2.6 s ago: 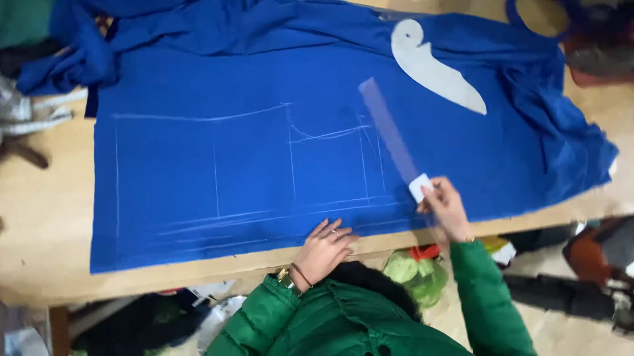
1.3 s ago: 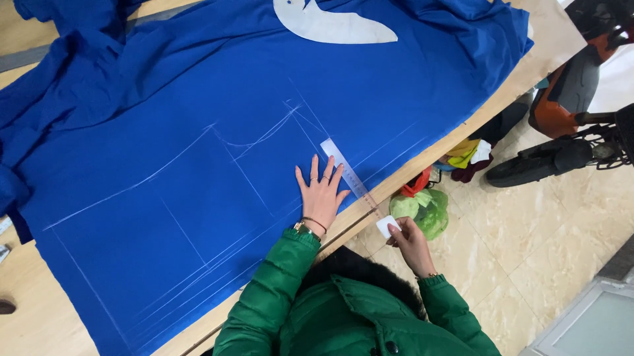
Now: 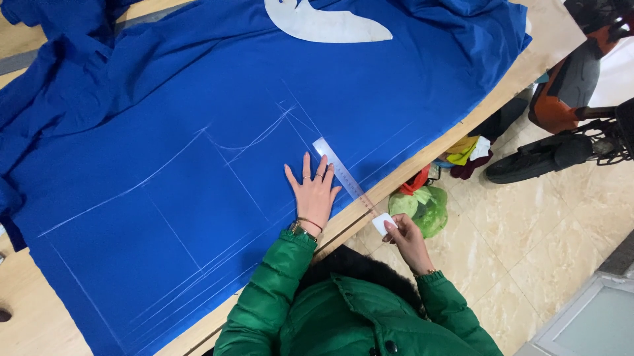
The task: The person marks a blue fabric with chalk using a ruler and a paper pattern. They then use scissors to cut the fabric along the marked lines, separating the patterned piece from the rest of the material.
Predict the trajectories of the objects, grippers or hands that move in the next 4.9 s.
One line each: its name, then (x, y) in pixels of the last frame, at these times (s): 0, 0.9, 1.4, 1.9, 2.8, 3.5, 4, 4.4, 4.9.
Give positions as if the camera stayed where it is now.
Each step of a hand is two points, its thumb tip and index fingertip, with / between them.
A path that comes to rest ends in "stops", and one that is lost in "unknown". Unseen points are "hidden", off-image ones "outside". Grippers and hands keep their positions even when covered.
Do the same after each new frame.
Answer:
clear straight ruler: (391, 231) (387, 238) (383, 233) (385, 237) (105, 232) (190, 251) (200, 256) stops
white square tailor's chalk: (383, 223) (330, 138) (340, 125) (395, 239) (334, 247) (327, 247) (326, 225) (316, 189) (317, 186)
left hand: (340, 184)/(332, 165) (350, 189)/(332, 165) (351, 187)/(330, 162) (352, 188)/(331, 166) outside/(13, 182) (264, 203)/(243, 209) (266, 205)/(249, 213) stops
right hand: (385, 224)/(388, 224) (331, 140)/(330, 135) (343, 122)/(345, 125) (396, 243)/(391, 242) (332, 249)/(333, 252) (327, 248)/(327, 253) (328, 229)/(327, 230) (317, 192)/(316, 180) (317, 191)/(315, 179)

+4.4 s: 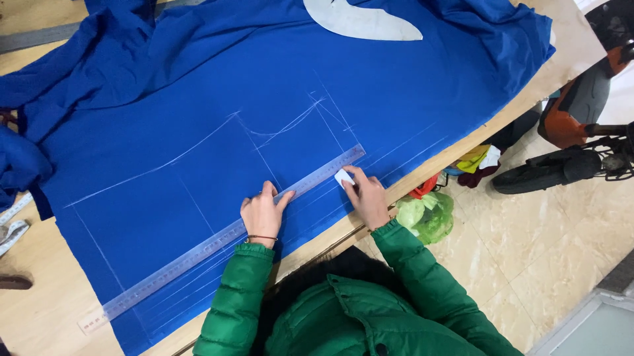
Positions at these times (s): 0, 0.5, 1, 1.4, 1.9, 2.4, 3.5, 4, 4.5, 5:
clear straight ruler: (229, 234) (229, 235) (230, 235) (230, 234) (225, 225) (200, 222) (193, 221) stops
white square tailor's chalk: (344, 178) (344, 176) (344, 175) (348, 183) (383, 163) (393, 53) (401, 54) (427, 128) (426, 110) (425, 107)
white French curve template: (359, 23) (359, 23) (359, 23) (359, 23) (359, 23) (359, 23) (367, 49) (404, 121) (390, 122) (384, 126)
left hand: (293, 192)/(274, 197) (294, 192)/(275, 197) (294, 192)/(276, 197) (294, 191)/(276, 195) (273, 184)/(252, 192) (248, 181)/(228, 178) (390, 187)/(387, 184) (361, 162)/(369, 160) (369, 168)/(372, 174) (401, 179)/(374, 154)
right hand: (344, 182)/(344, 169) (343, 181)/(342, 169) (346, 179)/(342, 168) (351, 190)/(348, 183) (383, 166)/(387, 167) (393, 49)/(398, 51) (404, 53)/(409, 50) (434, 125)/(435, 127) (427, 117)/(436, 114) (424, 105)/(429, 104)

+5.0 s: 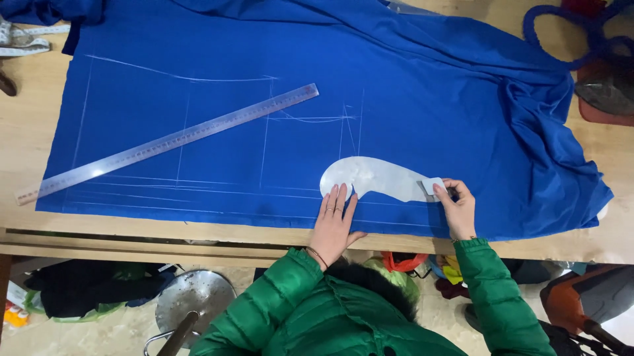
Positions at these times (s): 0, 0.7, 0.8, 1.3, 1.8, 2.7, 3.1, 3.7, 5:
white square tailor's chalk: (433, 187) (434, 189) (434, 189) (433, 193) (431, 192) hidden hidden (376, 157) (480, 159)
white French curve template: (384, 177) (384, 179) (384, 179) (383, 180) (382, 180) (376, 168) (378, 169) (380, 179) (467, 155)
left hand: (366, 233)/(357, 194) (369, 228)/(352, 189) (369, 228)/(352, 189) (369, 228)/(352, 190) (368, 225)/(351, 190) (377, 229)/(353, 189) (375, 231)/(353, 188) (376, 233)/(352, 184) (292, 218)/(289, 203)
right hand: (433, 184)/(439, 187) (435, 187)/(441, 191) (435, 189)/(441, 191) (434, 190)/(439, 194) (431, 190)/(438, 193) (310, 185)/(312, 186) (312, 184)/(317, 185) (371, 155)/(377, 158) (487, 152)/(486, 152)

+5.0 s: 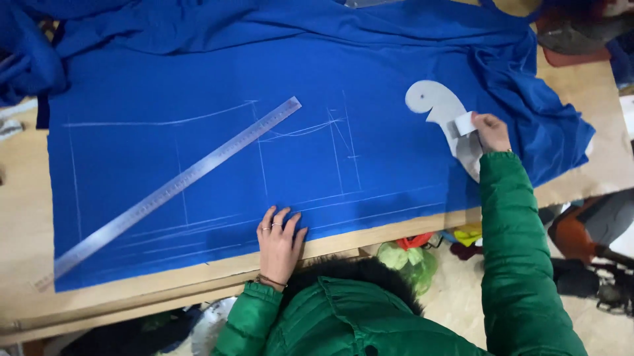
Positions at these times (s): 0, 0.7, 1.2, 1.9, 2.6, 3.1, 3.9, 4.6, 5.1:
white square tailor's chalk: (466, 124) (341, 196) (330, 185) (324, 184) (333, 177) (326, 175) (334, 166) (477, 158) (478, 141)
left hand: (307, 229)/(300, 215) (302, 217)/(308, 194) (306, 210)/(315, 190) (306, 209)/(316, 190) (309, 193)/(318, 174) (308, 191)/(319, 176) (312, 180)/(320, 164) (306, 248)/(315, 225) (383, 244)/(385, 229)
right hand: (471, 116)/(469, 116) (341, 197)/(347, 184) (329, 185)/(333, 175) (324, 186)/(327, 177) (330, 178)/(334, 170) (323, 174)/(326, 169) (331, 165)/(335, 159) (474, 150)/(482, 156) (473, 136)/(481, 139)

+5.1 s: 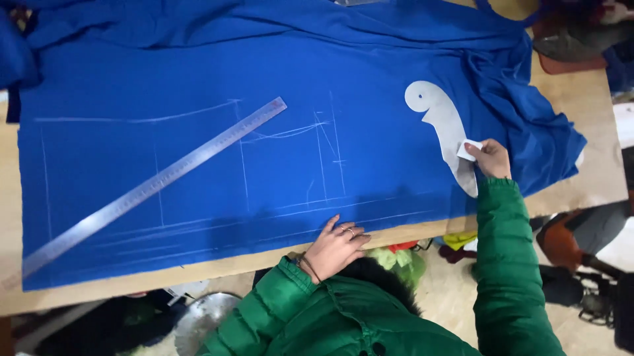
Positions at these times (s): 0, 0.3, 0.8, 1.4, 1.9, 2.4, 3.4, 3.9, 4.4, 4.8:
white square tailor's chalk: (470, 149) (463, 144) (479, 127) (395, 150) (389, 154) (384, 156) (360, 149) (335, 159) (328, 163) (320, 183)
white French curve template: (448, 130) (449, 123) (453, 119) (379, 172) (372, 173) (370, 174) (368, 175) (368, 177) stops
left hand: (365, 254)/(368, 239) (376, 250)/(379, 234) (381, 247)/(382, 235) (373, 226)/(365, 192) (373, 225)/(356, 189) (376, 223)/(353, 187) (377, 216)/(353, 188) (378, 214)/(354, 182) stops
right hand: (464, 144)/(473, 147) (457, 140)/(465, 141) (471, 121)/(476, 121) (388, 155)/(387, 153) (383, 158)/(384, 155) (379, 156)/(378, 154) (357, 149)/(357, 146) (335, 158)/(342, 156) (329, 164)/(334, 161) (316, 175)/(316, 175)

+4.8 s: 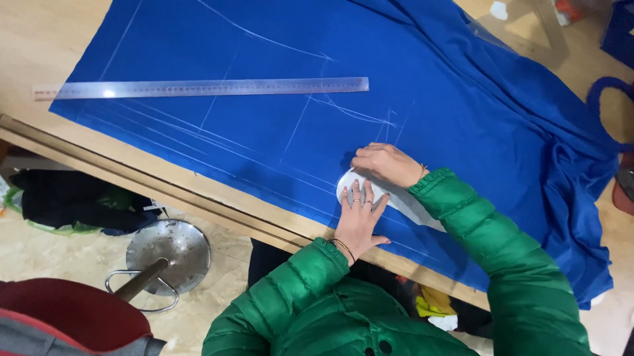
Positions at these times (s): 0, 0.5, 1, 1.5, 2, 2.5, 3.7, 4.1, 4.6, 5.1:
clear straight ruler: (201, 88) (201, 88) (201, 88) (201, 88) (201, 88) (201, 88) (201, 88) (201, 88) (201, 88) (218, 91)
white square tailor's chalk: (355, 177) (333, 195) hidden hidden hidden (386, 167) (401, 179) (413, 191) (427, 233) (428, 276)
white French curve template: (399, 200) (403, 205) (401, 204) (402, 201) (403, 194) (401, 195) (401, 198) (403, 196) (412, 229) (417, 266)
left hand: (387, 241)/(385, 196) (387, 244)/(386, 198) (385, 241)/(384, 196) (385, 242)/(384, 197) (385, 243)/(385, 195) (386, 245)/(385, 194) (385, 245)/(383, 196) (390, 239)/(389, 194) (357, 215)/(357, 203) (188, 100)/(173, 77)
right hand: (355, 168)/(354, 169) (336, 190)/(339, 193) (338, 185)/(344, 181) (344, 175)/(350, 176) (386, 167)/(393, 170) (386, 170)/(391, 169) (398, 179)/(406, 176) (414, 191)/(418, 193) (428, 232)/(425, 231) (434, 274)/(425, 274)

